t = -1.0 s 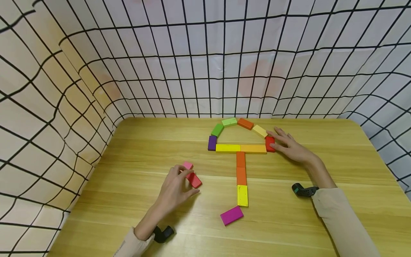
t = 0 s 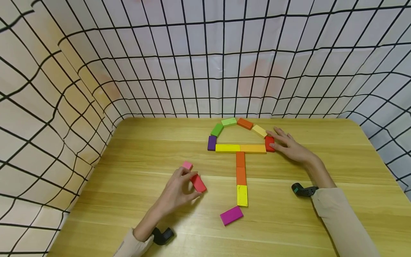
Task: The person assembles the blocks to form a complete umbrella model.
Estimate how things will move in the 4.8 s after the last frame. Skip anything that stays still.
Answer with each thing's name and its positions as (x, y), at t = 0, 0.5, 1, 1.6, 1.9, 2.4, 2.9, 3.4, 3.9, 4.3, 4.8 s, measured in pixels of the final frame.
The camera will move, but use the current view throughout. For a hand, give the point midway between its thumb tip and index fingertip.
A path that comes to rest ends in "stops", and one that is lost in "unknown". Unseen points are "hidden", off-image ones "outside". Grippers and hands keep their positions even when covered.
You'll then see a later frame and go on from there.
coral red rectangular block: (198, 183) (206, 199) (208, 203) (210, 212) stops
left hand: (202, 183) (211, 199) (211, 203) (215, 213) (215, 212) (216, 210) (216, 210) (216, 210) (216, 208) (199, 175) (191, 168)

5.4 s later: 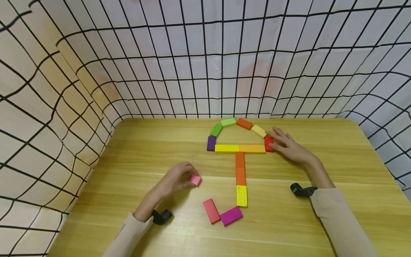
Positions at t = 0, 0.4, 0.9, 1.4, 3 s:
small pink square block: (196, 180) (204, 192) (205, 195) (205, 196) hidden
left hand: (200, 180) (209, 194) (211, 199) (211, 202) unknown

